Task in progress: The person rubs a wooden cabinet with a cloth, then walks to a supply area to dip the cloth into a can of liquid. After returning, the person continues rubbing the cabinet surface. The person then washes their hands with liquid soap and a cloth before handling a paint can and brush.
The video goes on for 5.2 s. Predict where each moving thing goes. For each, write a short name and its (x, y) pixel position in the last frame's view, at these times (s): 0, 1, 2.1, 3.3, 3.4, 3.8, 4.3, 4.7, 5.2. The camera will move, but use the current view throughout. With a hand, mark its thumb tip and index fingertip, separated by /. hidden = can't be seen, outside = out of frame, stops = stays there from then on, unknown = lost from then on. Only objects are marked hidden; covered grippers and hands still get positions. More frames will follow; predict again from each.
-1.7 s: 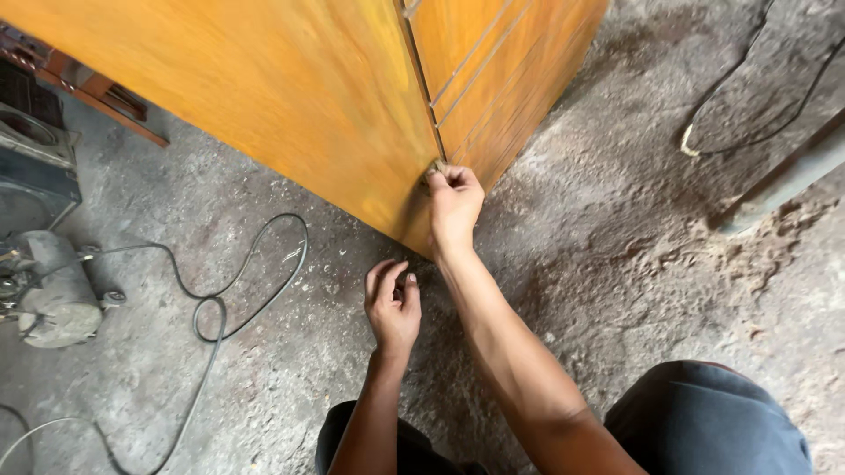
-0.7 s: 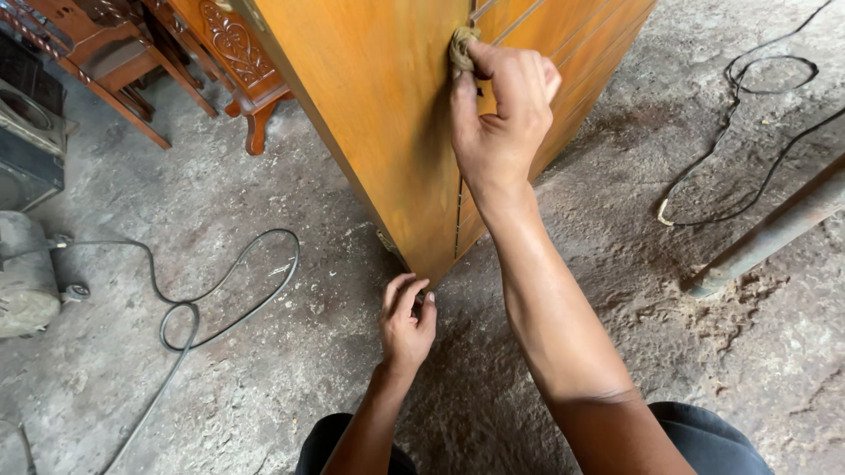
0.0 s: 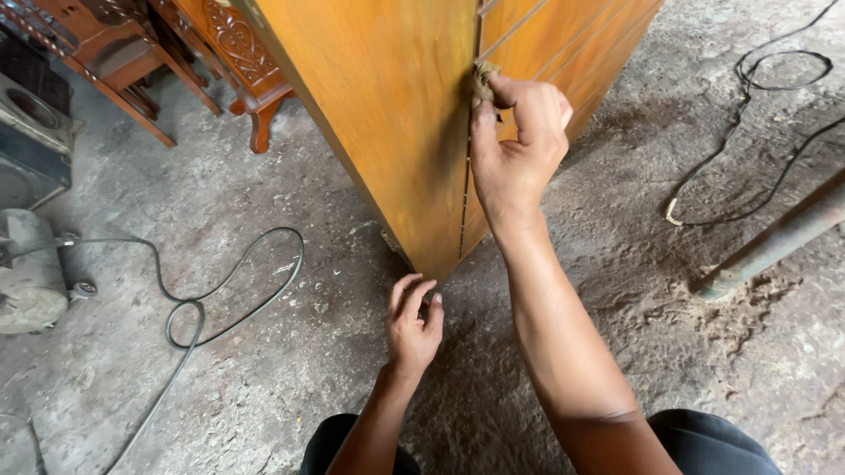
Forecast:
small brown cloth wad: (483, 82) (462, 198) hidden hidden hidden outside outside outside outside
left hand: (435, 295)/(431, 281) (418, 292)/(414, 278) (377, 160)/(359, 98) unknown
right hand: (481, 112)/(488, 97) (458, 204)/(458, 203) unknown

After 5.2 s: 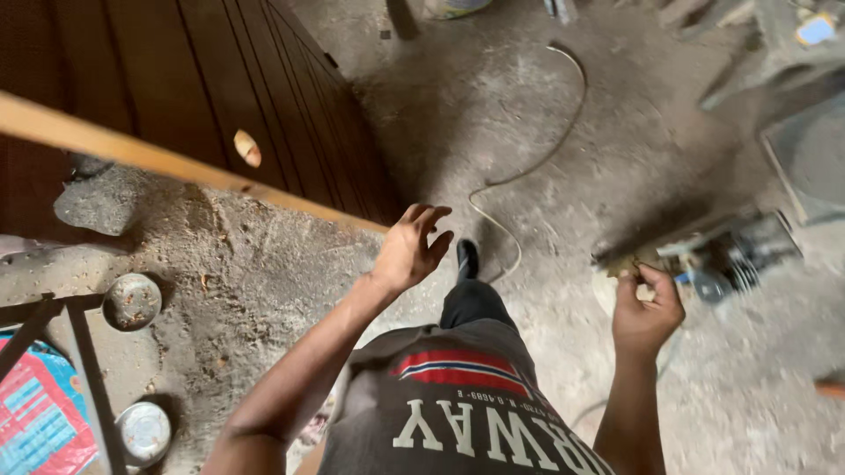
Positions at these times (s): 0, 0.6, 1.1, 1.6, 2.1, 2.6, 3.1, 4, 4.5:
small brown cloth wad: (626, 269) outside outside outside outside outside outside outside outside
left hand: (449, 240)/(448, 213) outside outside outside outside outside outside outside outside
right hand: (628, 272)/(637, 268) outside outside outside outside outside outside outside outside

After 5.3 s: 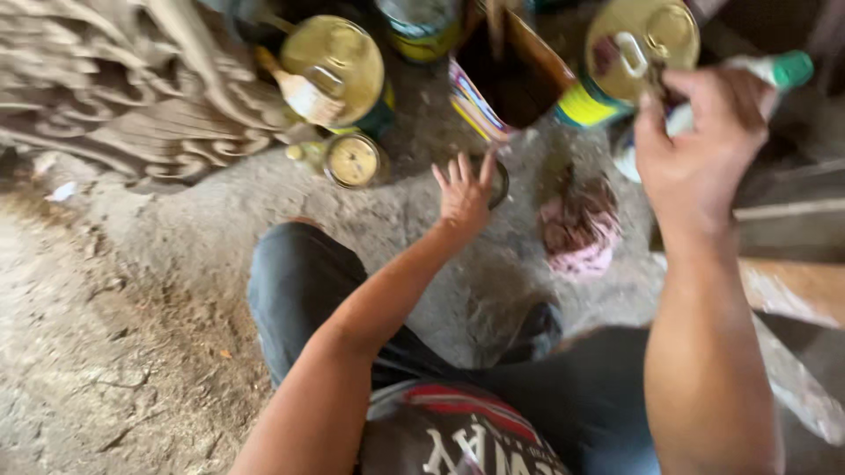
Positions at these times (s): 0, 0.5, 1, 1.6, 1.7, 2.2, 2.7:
small brown cloth wad: (656, 79) (651, 92) (596, 87) (568, 76) (548, 87) (436, 178) hidden
round metal can lid: (487, 181) (437, 177) (416, 188) (416, 188) (416, 188) (416, 188) (438, 192)
small can of dark stain: (490, 185) (441, 179) (415, 190) (415, 190) (415, 190) (415, 190) (440, 196)
left hand: (489, 213)/(488, 149) (448, 210)/(431, 126) (432, 142)/(398, 95) (440, 95)/(399, 79) (453, 114)/(422, 93) (390, 144)/(367, 105) (444, 222)/(448, 157)
right hand: (657, 116)/(670, 102) (654, 127)/(666, 115) (614, 122)/(615, 111) (579, 118)/(582, 98) (566, 121)/(568, 105) (453, 178)/(442, 169) (479, 163)/(475, 140)

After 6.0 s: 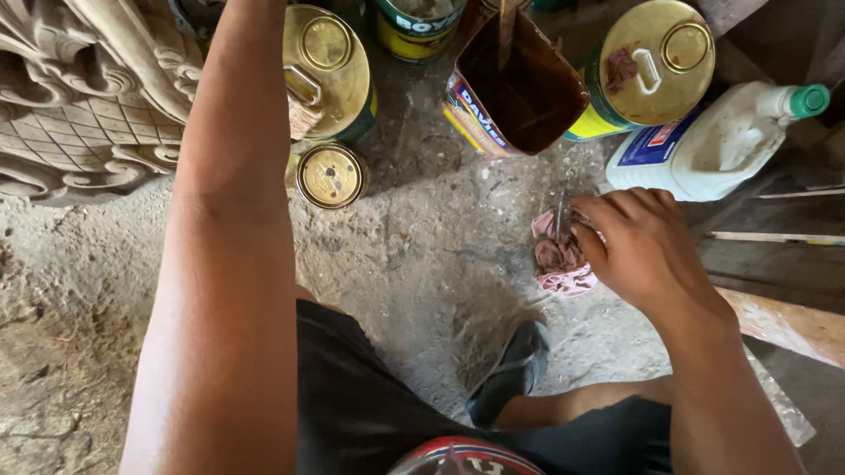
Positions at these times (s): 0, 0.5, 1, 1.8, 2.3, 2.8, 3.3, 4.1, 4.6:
clear glass bottle: (283, 181) (283, 181) (283, 181) (277, 219) outside outside outside outside (829, 439)
right hand: (581, 235)/(576, 207) (562, 238)/(560, 208) (548, 255)/(543, 226) (519, 337)/(538, 293) outside outside outside outside outside

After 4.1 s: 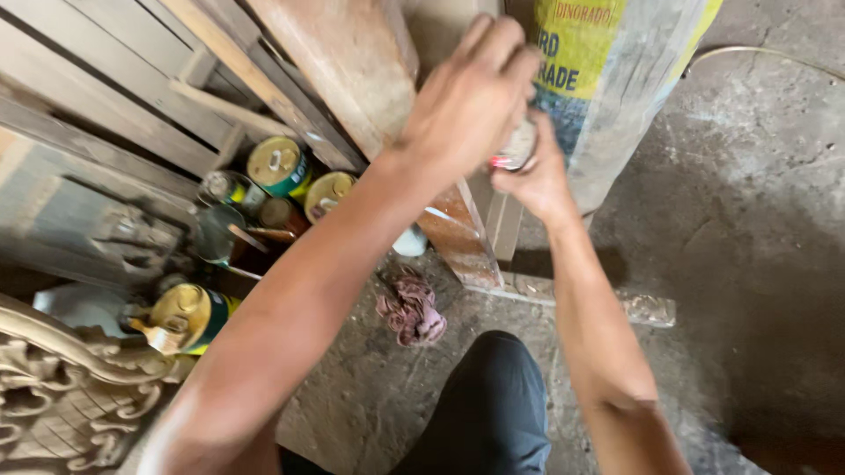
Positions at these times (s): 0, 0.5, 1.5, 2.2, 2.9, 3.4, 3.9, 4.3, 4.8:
clear glass bottle: (515, 142) (478, 290) (240, 320) (243, 313) (306, 282) (313, 290) (335, 294) (340, 304) (337, 305)
small yellow bottle cap: hidden (367, 353) (357, 383) stops
pink stained rag: (411, 309) (411, 309) (411, 309) (411, 309) (395, 265) (399, 294) (383, 285) (382, 324) (377, 315)
left hand: (509, 89)/(514, 66) (368, 351)/(369, 346) (255, 335)/(223, 311) (258, 328)/(227, 304) (315, 303)/(294, 273) (322, 309)/(303, 278) (335, 318)/(321, 281) (341, 318)/(327, 288) (331, 325)/(328, 290)
right hand: (491, 175)/(515, 116) (469, 297)/(479, 271) (340, 296)/(359, 277) (365, 310)/(375, 302) (402, 261)/(405, 257) (402, 264)/(405, 267) (377, 268)/(371, 265) (372, 277)/(371, 289) (366, 272)/(366, 283)

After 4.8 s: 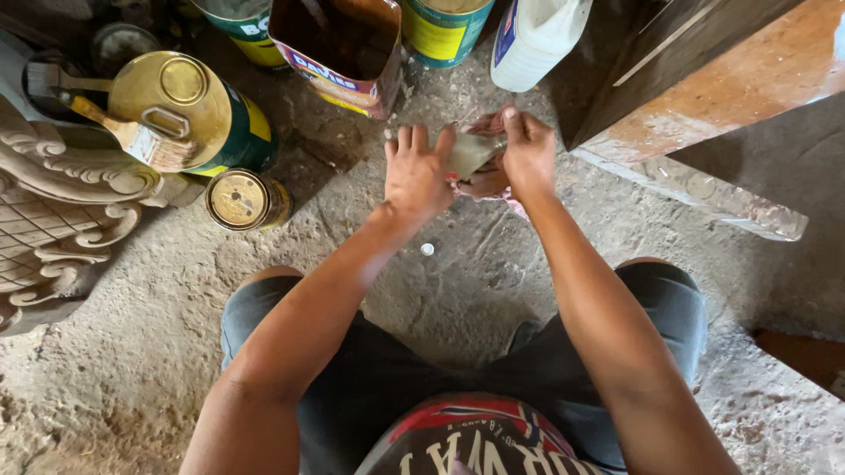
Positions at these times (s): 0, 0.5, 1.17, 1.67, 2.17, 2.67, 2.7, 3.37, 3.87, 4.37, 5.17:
clear glass bottle: (470, 154) (434, 170) (410, 171) (410, 171) (410, 171) (410, 171) (410, 171) (396, 186) (400, 179) (377, 173) (178, 217)
small yellow bottle cap: (428, 248) (428, 248) (428, 248) hidden hidden hidden hidden (400, 171) hidden hidden hidden
pink stained rag: (491, 174) (462, 171) (496, 146) (522, 144) (538, 116) (464, 177) (459, 179) (435, 200) (435, 200) (480, 178) (410, 184)
left hand: (444, 179)/(452, 126) (427, 183)/(426, 147) (420, 151)/(378, 117) (488, 107)/(518, 107) (519, 130)/(536, 126) (437, 254)/(439, 246) (437, 254)/(438, 246) (402, 168)/(401, 161) (406, 163)/(412, 161) (396, 169)/(393, 161) (173, 202)/(163, 197)
right hand: (509, 110)/(494, 125) (476, 113)/(468, 133) (528, 102)/(500, 90) (582, 102)/(522, 91) (531, 128)/(528, 119) (468, 154)/(461, 149) (463, 156)/(457, 151) (415, 166)/(412, 156) (419, 168)/(416, 163) (470, 166)/(473, 141) (425, 152)/(412, 140)

